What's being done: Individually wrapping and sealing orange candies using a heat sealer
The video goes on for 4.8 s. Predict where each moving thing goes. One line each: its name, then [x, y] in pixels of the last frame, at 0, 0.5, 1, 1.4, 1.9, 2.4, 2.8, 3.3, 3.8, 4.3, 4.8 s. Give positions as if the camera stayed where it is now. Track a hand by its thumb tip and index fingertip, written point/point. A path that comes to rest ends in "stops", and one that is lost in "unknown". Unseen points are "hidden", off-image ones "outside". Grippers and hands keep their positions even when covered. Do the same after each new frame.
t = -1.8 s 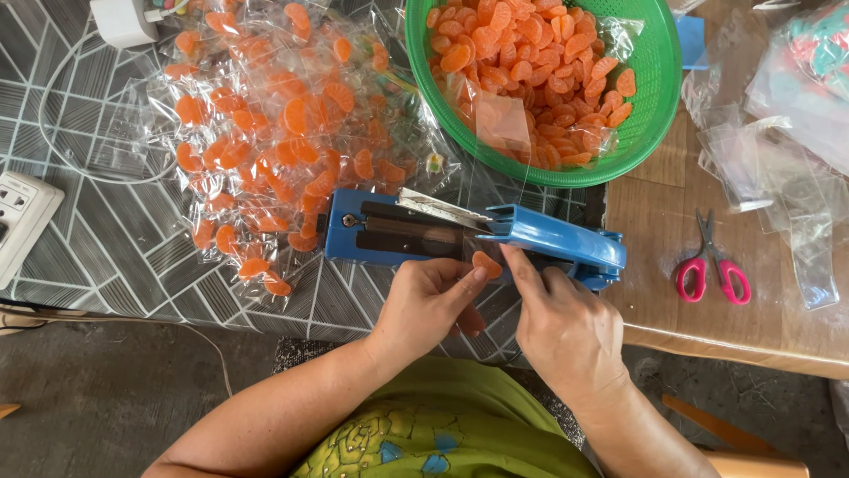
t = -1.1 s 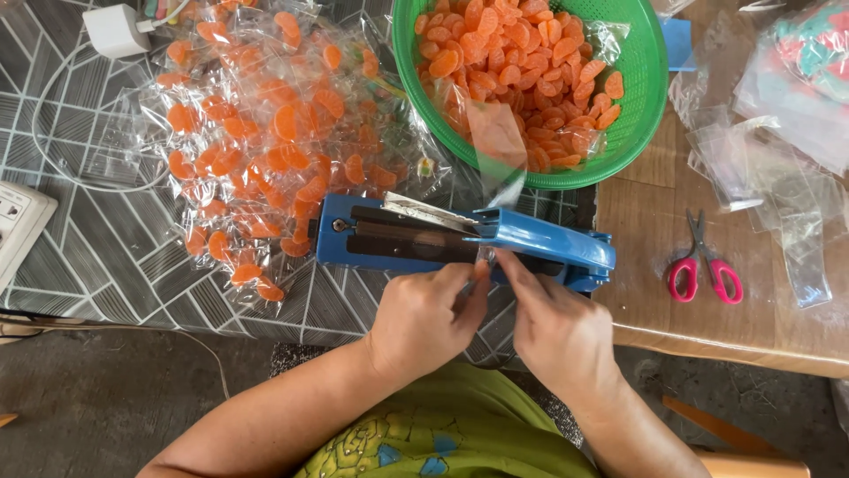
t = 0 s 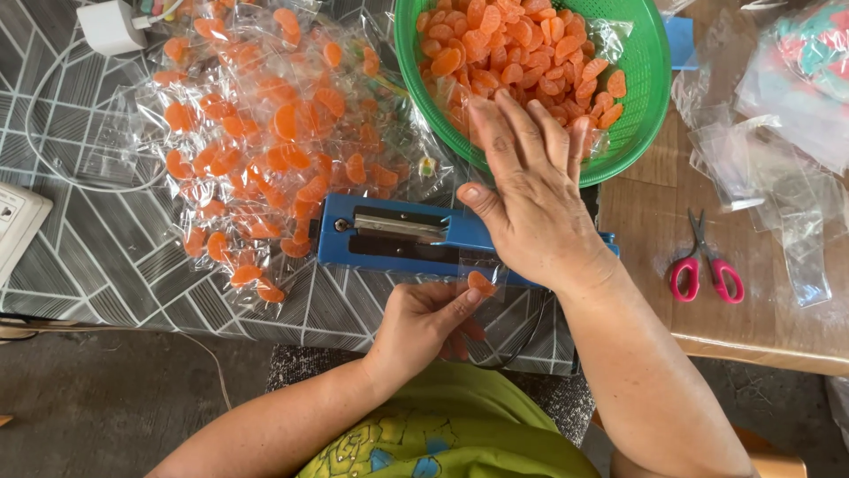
left hand: [477, 291]/[490, 295] [484, 293]/[488, 300] [483, 297]/[490, 297] [486, 293]/[490, 298] [484, 292]/[495, 298] [484, 300]/[478, 323] [489, 293]/[499, 300] [493, 297]/[506, 299] [496, 309]/[500, 309] [500, 307]/[501, 307] [494, 297]/[493, 315]
right hand: [463, 191]/[475, 104] [448, 194]/[458, 115] [449, 194]/[463, 118] [457, 182]/[469, 108] [573, 229]/[614, 191] [622, 251]/[633, 226] [490, 185]/[483, 93] [436, 184]/[451, 114] [434, 181]/[457, 104] [438, 179]/[460, 104] [482, 162]/[507, 89]

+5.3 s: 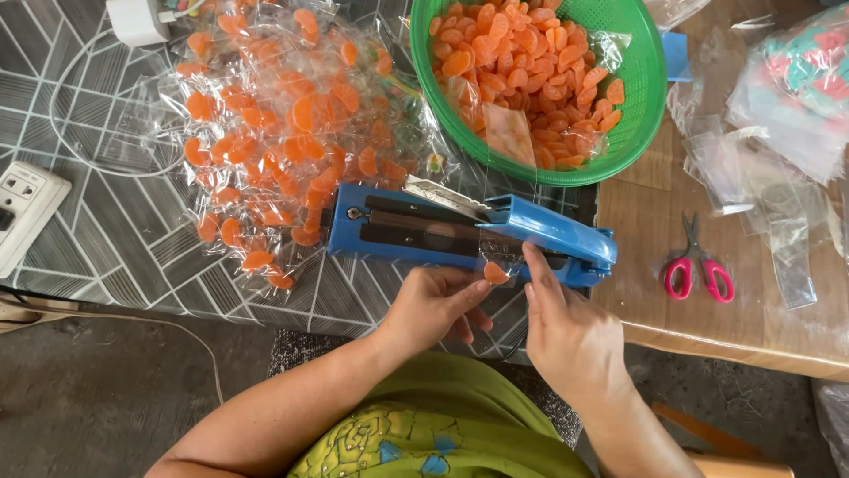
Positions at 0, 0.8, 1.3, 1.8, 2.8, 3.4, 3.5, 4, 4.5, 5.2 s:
orange candy in clear wrapper: [496, 271] [502, 273] [506, 271] [500, 270] [464, 336] [460, 316] [456, 316] [445, 305] hidden hidden
pink-handled scissors: [695, 262] [695, 262] [695, 262] [695, 262] [702, 264] [671, 281] [674, 271] [651, 362] [738, 302] [726, 249]
clear plastic sleeve: [509, 153] [513, 153] [507, 146] [507, 146] [507, 146] [507, 146] [507, 146] [507, 146] [507, 146] [494, 182]
left hand: [488, 282]/[504, 281] [500, 276]/[505, 279] [507, 274]/[495, 298] [489, 267]/[493, 273] [458, 320]/[471, 320] [459, 298]/[463, 279] [458, 298]/[456, 276] [445, 283]/[429, 279] [365, 163]/[362, 138] [510, 251]/[504, 264]
right hand: [531, 291]/[530, 248] [541, 288]/[533, 241] [536, 299]/[529, 281] [522, 289]/[521, 291] [715, 285]/[716, 274] [663, 303]/[682, 280] [667, 292]/[682, 268] [651, 367]/[641, 335] [720, 288]/[755, 276] [670, 295]/[689, 267]

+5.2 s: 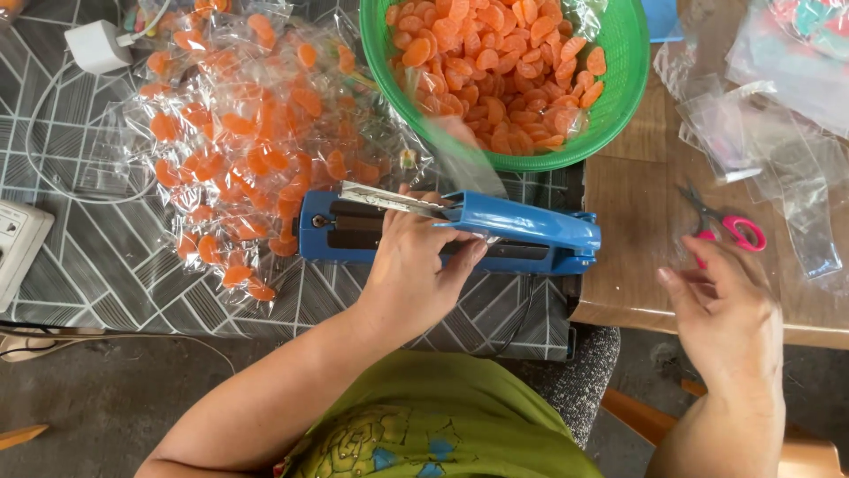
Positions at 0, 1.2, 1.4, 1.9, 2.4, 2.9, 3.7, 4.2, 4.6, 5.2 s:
clear plastic sleeve: [464, 173] [467, 278] [442, 292] [444, 268] hidden hidden [439, 295] [437, 327] [451, 304] [469, 308]
orange candy slice: hidden hidden hidden hidden hidden [551, 225] [520, 297] [510, 280] [474, 286] [450, 319]
left hand: [483, 244]/[480, 258] [435, 279]/[440, 238] [432, 281]/[439, 233] [422, 286]/[423, 229] [383, 287]/[416, 240] [427, 289]/[429, 303] [432, 296]/[417, 309] [445, 293]/[461, 285] [455, 302]/[462, 265] [479, 355]/[466, 264]
right hand: [667, 275]/[686, 244] [450, 355]/[451, 362] [448, 366]/[438, 368] [592, 163]/[584, 191] [499, 76]/[490, 56] [547, 223]/[556, 213] [528, 309]/[533, 287] [513, 289]/[523, 267] [472, 289]/[473, 277] [500, 297]/[486, 290]

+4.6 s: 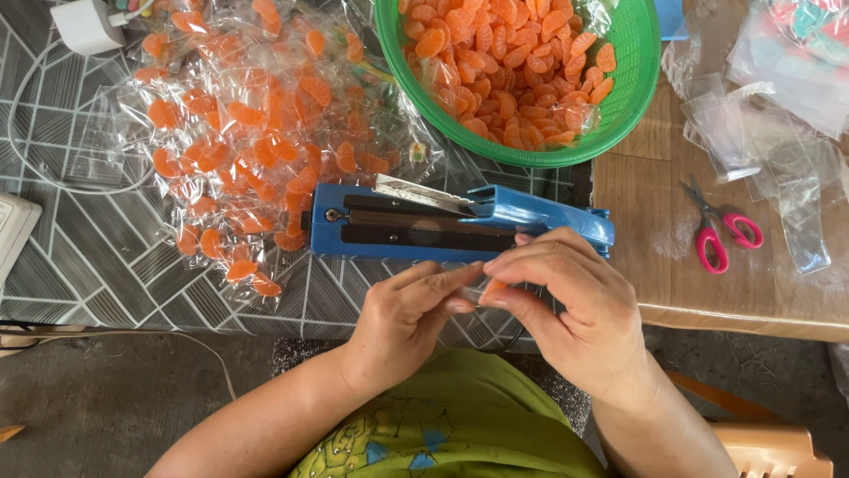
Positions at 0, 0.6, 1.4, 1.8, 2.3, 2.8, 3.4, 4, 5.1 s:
blue heat sealer: [480, 219] [480, 219] [480, 219] [480, 219] [480, 219] [460, 220] [457, 222] [456, 223] [475, 224]
clear plastic sleeve: [464, 305] [482, 311] [452, 267] [462, 219] [470, 233] [469, 242] [468, 247] [469, 248] [475, 240]
orange candy slice: [494, 289] [466, 322] [449, 325] [458, 277] [469, 257] [471, 251] [473, 252] [474, 253] [476, 259]
left hand: [467, 304]/[475, 266] [492, 356]/[482, 266] [453, 331]/[460, 309] [458, 300]/[463, 294] [464, 270]/[472, 280] [466, 267]/[478, 269] [473, 272]/[482, 261] [480, 279]/[487, 265] [475, 268]/[484, 284]
right hand: [492, 293]/[492, 280] [521, 300]/[506, 294] [466, 335]/[471, 330] [447, 342]/[454, 233] [539, 155]/[553, 50] [460, 172]/[476, 76] [434, 166]/[457, 87] [435, 166]/[457, 89] [553, 164]/[562, 125]

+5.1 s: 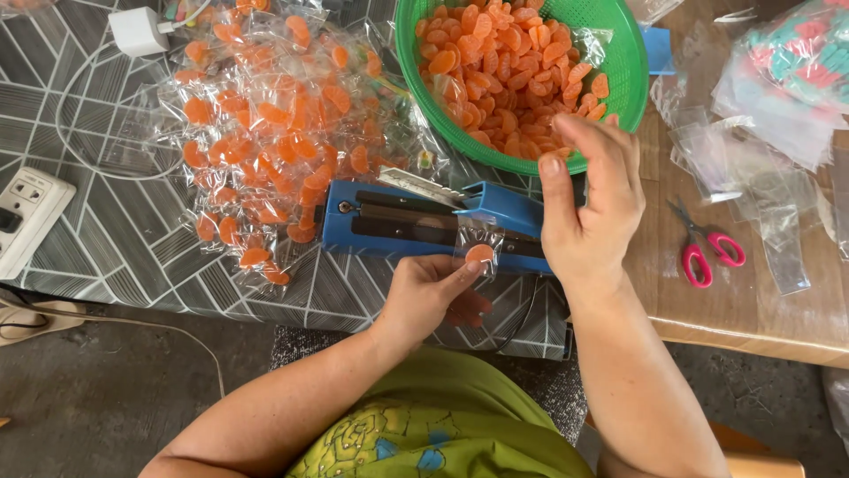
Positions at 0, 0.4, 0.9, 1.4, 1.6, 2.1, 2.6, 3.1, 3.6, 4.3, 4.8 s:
left hand: [478, 261]/[485, 279] [476, 256]/[486, 275] [482, 254]/[493, 275] [493, 278]/[495, 282] [492, 283]/[494, 283] [491, 280]/[491, 280] [487, 269]/[494, 276] stops
right hand: [553, 158]/[560, 126] [548, 113]/[528, 77] [463, 140]/[479, 95] [450, 146]/[480, 99] [450, 146]/[482, 100] [450, 148]/[483, 104] [464, 130]/[487, 97] [696, 149]/[681, 129] [577, 283]/[628, 211] [563, 268]/[583, 204] [517, 273]/[513, 232]

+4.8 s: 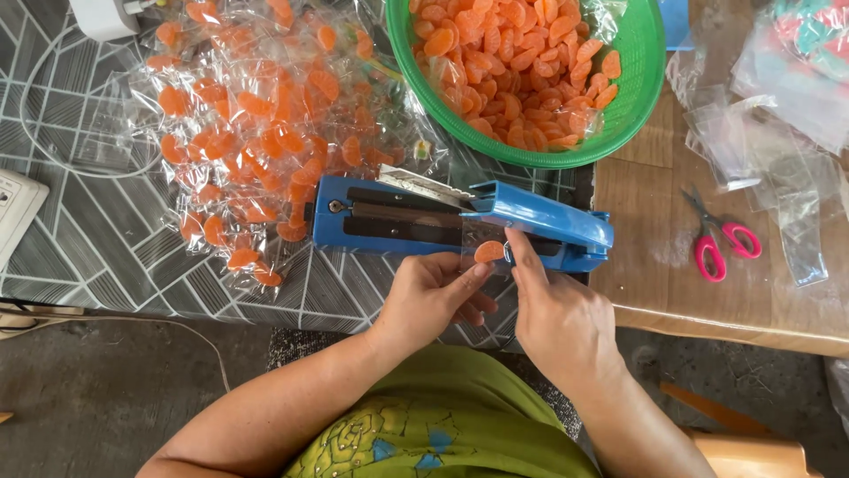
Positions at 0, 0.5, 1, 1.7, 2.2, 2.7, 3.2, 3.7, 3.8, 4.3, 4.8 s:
clear plastic sleeve: [487, 235] [489, 235] [488, 235] [490, 240] [506, 245] [491, 251] [482, 256] [482, 246] [478, 246] [477, 247] [482, 253]
orange candy slice: [490, 251] [494, 250] [499, 250] [491, 252] [498, 259] [484, 290] [487, 316] [488, 300] [484, 297] [480, 281] [489, 276]
left hand: [487, 268]/[492, 284] [486, 269]/[489, 277] [496, 256]/[479, 280] [469, 245]/[476, 253] [492, 247]/[498, 250] [472, 284]/[470, 280] [479, 295]/[482, 293] [475, 302]/[465, 284] [477, 303]/[479, 299] [485, 280]/[482, 292] [486, 273]/[495, 277]
right hand: [520, 272]/[516, 230] [490, 264]/[463, 220] [528, 268]/[502, 228] [536, 266]/[511, 223] [540, 273]/[530, 250] [501, 289]/[493, 284] [503, 294]/[497, 294] [497, 275]/[489, 279] [494, 274]/[485, 269] [572, 169]/[565, 93] [462, 165]/[469, 79]

